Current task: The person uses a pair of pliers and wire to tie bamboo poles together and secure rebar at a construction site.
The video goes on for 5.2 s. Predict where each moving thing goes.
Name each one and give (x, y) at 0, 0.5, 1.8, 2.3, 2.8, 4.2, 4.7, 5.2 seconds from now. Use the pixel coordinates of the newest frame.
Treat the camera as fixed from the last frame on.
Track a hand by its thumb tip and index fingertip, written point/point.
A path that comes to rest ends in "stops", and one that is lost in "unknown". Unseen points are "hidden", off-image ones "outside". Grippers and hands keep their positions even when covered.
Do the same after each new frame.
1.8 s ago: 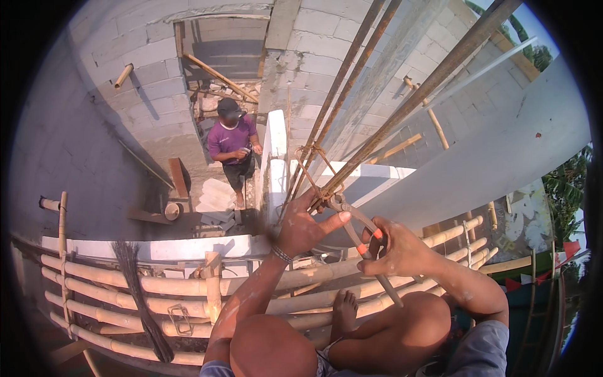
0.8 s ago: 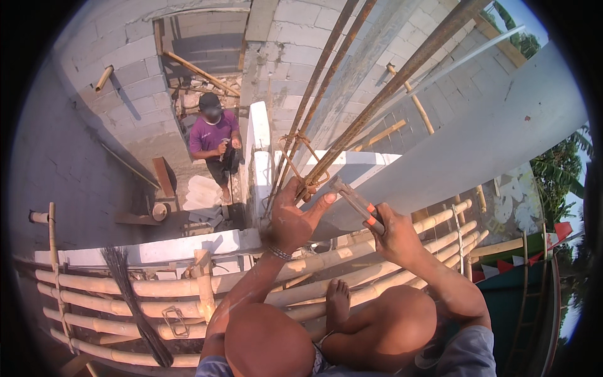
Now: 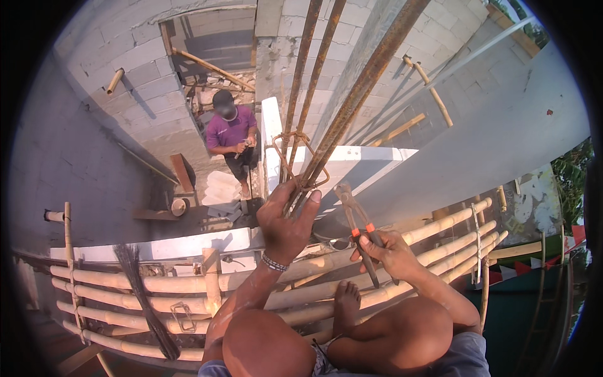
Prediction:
pliers with orange and black handles: (359, 224) (348, 233) (362, 227) (364, 230) (366, 229) (368, 236) (362, 232) (360, 237)
left hand: (315, 193)/(302, 181) (308, 192)/(305, 180) (307, 195)/(299, 182) (331, 199)/(308, 187) (335, 190)/(311, 188) (321, 204)/(330, 182) (315, 197)/(323, 166) (315, 205)/(318, 163)
right hand: (361, 236)/(353, 246) (351, 245)/(348, 255) (361, 246)/(353, 244) (363, 257)/(357, 254) (363, 255)/(354, 249) (369, 255)/(359, 250) (362, 252)/(353, 247) (361, 257)/(350, 251)

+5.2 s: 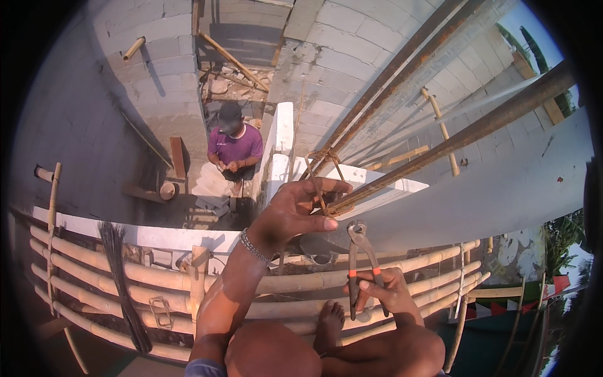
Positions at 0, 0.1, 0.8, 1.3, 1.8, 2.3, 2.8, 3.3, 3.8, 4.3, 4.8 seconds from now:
pliers with orange and black handles: (363, 264) (363, 263) (378, 249) (368, 232) (396, 220) (442, 165) (457, 175) (444, 172) (424, 178) (370, 210) (365, 210)
left hand: (332, 229)/(340, 185) (336, 225)/(341, 177) (328, 209)/(317, 176) (323, 208)/(330, 184) (338, 207)/(331, 185) (344, 204)/(332, 184) (351, 210)/(338, 196) (334, 208)/(337, 197) (328, 215)/(333, 205) (324, 216)/(327, 204) (314, 199)/(315, 188)
right hand: (361, 283)/(351, 276) (361, 283)/(351, 274) (372, 272)/(364, 248) (367, 261)/(359, 236) (380, 244)/(380, 224) (379, 171)/(394, 146) (418, 171)/(417, 157) (399, 172)/(396, 161) (381, 176)/(386, 171) (342, 210)/(344, 208) (340, 216)/(342, 212)

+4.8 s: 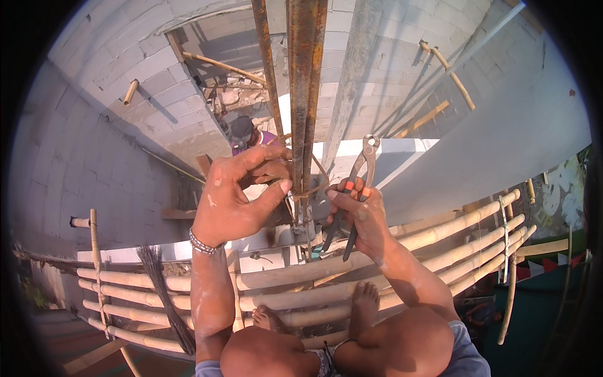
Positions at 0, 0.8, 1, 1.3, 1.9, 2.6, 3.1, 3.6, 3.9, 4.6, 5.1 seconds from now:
pliers with orange and black handles: (360, 182) (336, 248) (332, 252) (331, 257) (313, 253) (297, 259) (338, 255) (374, 230) (373, 211) (368, 215) (347, 244)
left hand: (283, 184)/(283, 174) (325, 286)/(329, 282) (323, 299)/(329, 297) (319, 324)/(327, 320) (277, 294)/(283, 330) (261, 298)/(260, 308) (294, 202)/(312, 188) (313, 181)/(330, 200) (315, 194)/(328, 184) (310, 197)/(321, 184) (305, 193)/(318, 191)
right hand: (334, 194)/(337, 190) (343, 265)/(321, 247) (346, 273)/(309, 251) (344, 289)/(303, 257) (333, 291)/(302, 249) (311, 255)/(286, 242) (333, 251)/(321, 266) (359, 241)/(372, 249) (371, 223)/(376, 215) (371, 227)/(367, 208) (358, 237)/(348, 246)

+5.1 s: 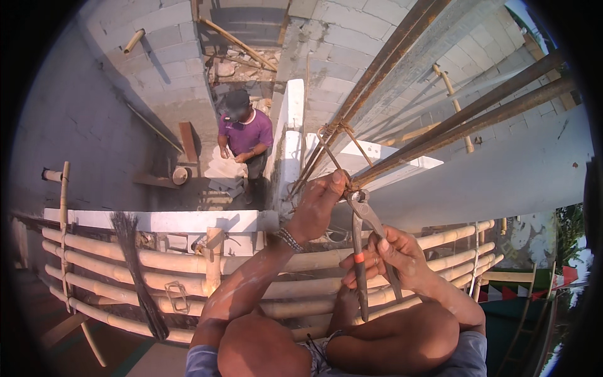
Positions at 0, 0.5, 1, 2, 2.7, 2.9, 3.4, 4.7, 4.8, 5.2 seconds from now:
pliers with orange and black handles: (369, 243) (375, 244) (393, 225) (393, 213) (374, 233) (371, 234) (371, 239) (368, 235) stops
left hand: (340, 186)/(342, 186) (361, 207)/(358, 182) (375, 216)/(360, 189) (349, 195)/(339, 194) (353, 199)/(343, 182) (354, 199)/(344, 184) (342, 170)/(336, 170) (334, 171)/(345, 169) (333, 169)/(344, 168) (342, 179)/(330, 163)
right hand: (383, 238)/(368, 245) (360, 278)/(350, 226) (394, 251)/(417, 209) (388, 227)/(385, 232) (370, 243)/(357, 247) (366, 245)/(354, 248) (366, 248)/(353, 252) (363, 243)/(351, 248) stops

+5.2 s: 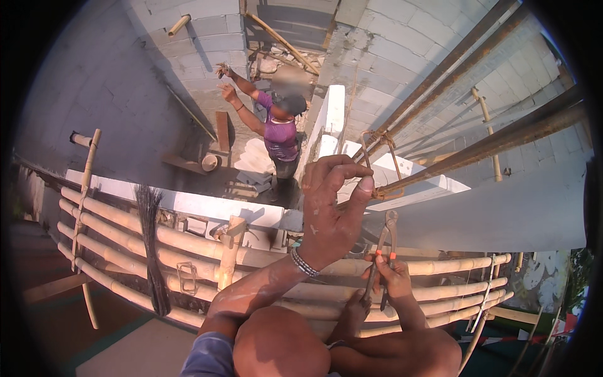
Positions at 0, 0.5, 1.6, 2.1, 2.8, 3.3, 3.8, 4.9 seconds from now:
left hand: (373, 187)/(363, 170) (393, 199)/(380, 181) (370, 195)/(378, 182) (364, 200)/(374, 181) (378, 205)/(382, 189) (385, 206)/(386, 186) (372, 220)/(357, 179) (381, 225)/(368, 189)
right hand: (380, 256)/(367, 260) (381, 253)/(368, 259) (370, 259)/(361, 258) (367, 263)/(356, 258) (364, 266)/(358, 259) (366, 267)/(360, 261) (372, 274)/(361, 261) (393, 269)/(361, 267)

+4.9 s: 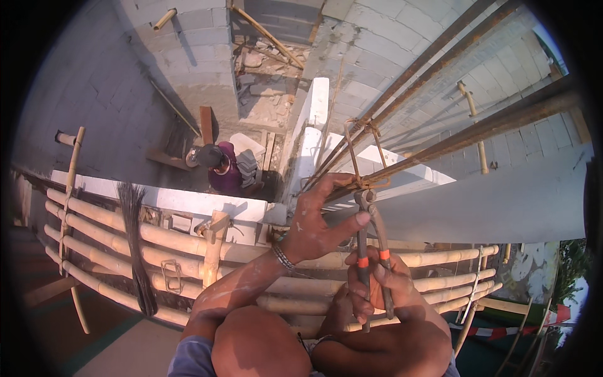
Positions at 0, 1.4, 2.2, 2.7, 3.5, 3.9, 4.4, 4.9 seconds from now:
pliers with orange and black handles: (372, 247) (366, 256) (390, 234) (414, 214) (447, 186) (436, 172) (441, 165) (435, 173)
left hand: (367, 216)/(352, 180) (371, 189)/(367, 173) (379, 179)/(383, 155) (373, 188)/(377, 170) (372, 183)/(369, 170) (370, 188)/(373, 170) (372, 184)/(371, 167) (368, 188)/(375, 169)
right hand: (381, 262)/(347, 260) (366, 251)/(355, 259) (387, 236)/(374, 231) (405, 214)/(400, 212) (437, 183)/(431, 160) (405, 169)/(407, 152) (413, 163)/(413, 172) (409, 163)/(410, 176)

